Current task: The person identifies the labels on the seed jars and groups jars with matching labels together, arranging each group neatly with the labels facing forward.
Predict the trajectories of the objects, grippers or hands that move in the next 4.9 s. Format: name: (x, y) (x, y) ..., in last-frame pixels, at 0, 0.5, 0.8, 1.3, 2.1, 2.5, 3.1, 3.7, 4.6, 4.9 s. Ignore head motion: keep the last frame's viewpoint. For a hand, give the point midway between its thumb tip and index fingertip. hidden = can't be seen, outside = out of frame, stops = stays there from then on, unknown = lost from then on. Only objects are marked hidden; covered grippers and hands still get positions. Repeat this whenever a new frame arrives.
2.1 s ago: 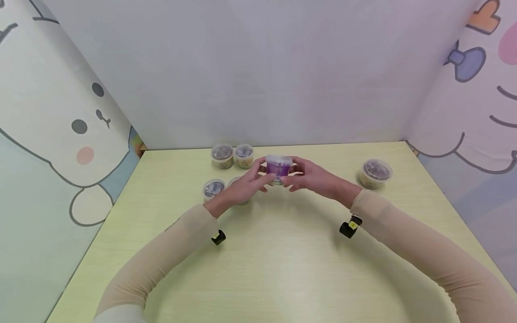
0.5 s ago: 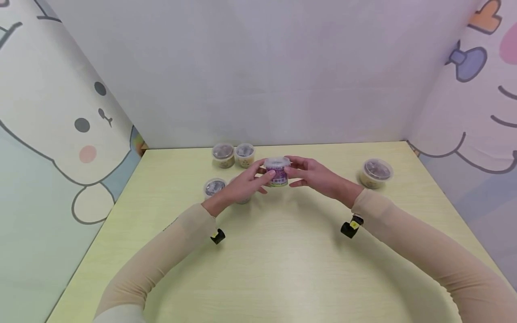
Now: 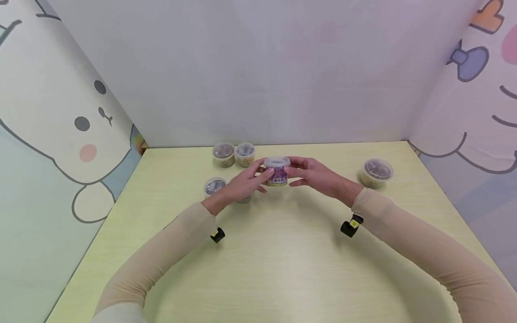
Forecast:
seed jar with purple label: (277, 171) (275, 169) (273, 168) (270, 175) (266, 188) stops
left hand: (273, 165) (271, 164) (269, 166) (265, 178) (259, 190) (258, 189) (260, 188) (260, 189) (259, 187) (264, 183)
right hand: (284, 165) (281, 164) (279, 164) (274, 174) (269, 186) (268, 186) (269, 185) (269, 184) (270, 183) (282, 180)

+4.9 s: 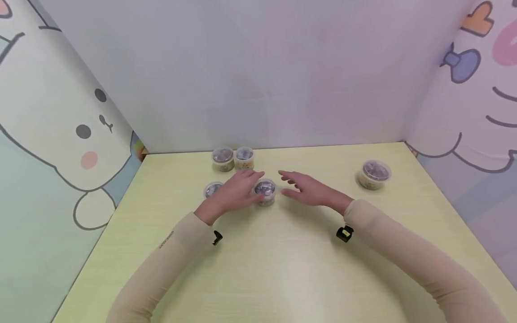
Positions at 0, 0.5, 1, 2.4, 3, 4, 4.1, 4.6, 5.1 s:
left hand: (264, 186) (303, 187) (345, 184) (377, 173) stops
right hand: (281, 182) (321, 175) (370, 158) (389, 162) (384, 164) stops

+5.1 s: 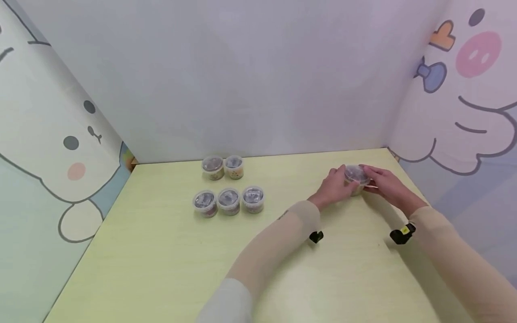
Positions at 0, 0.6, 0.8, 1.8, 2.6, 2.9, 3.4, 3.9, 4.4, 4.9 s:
seed jar with yellow label: (355, 179) (334, 172) (321, 170) (272, 176) (272, 178) (273, 180) (271, 176) stops
left hand: (357, 176) (331, 159) (316, 156) (261, 163) (261, 167) (268, 169) (260, 165) (259, 165) (261, 166) (263, 170)
right hand: (365, 168) (345, 160) (333, 161) (285, 172) (282, 173) (280, 173) (280, 167) stops

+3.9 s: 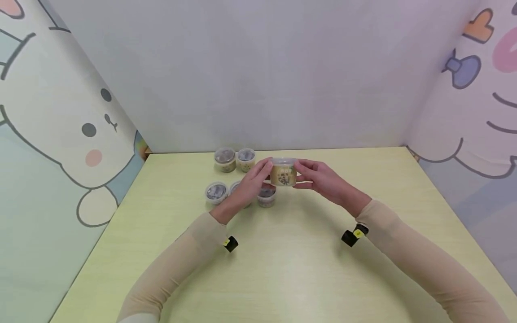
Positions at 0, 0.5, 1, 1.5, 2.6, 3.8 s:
seed jar with yellow label: (284, 172) (283, 172) (282, 169) (280, 164) (271, 156) (270, 159)
right hand: (293, 164) (294, 164) (292, 161) (288, 157) (278, 151) (276, 154)

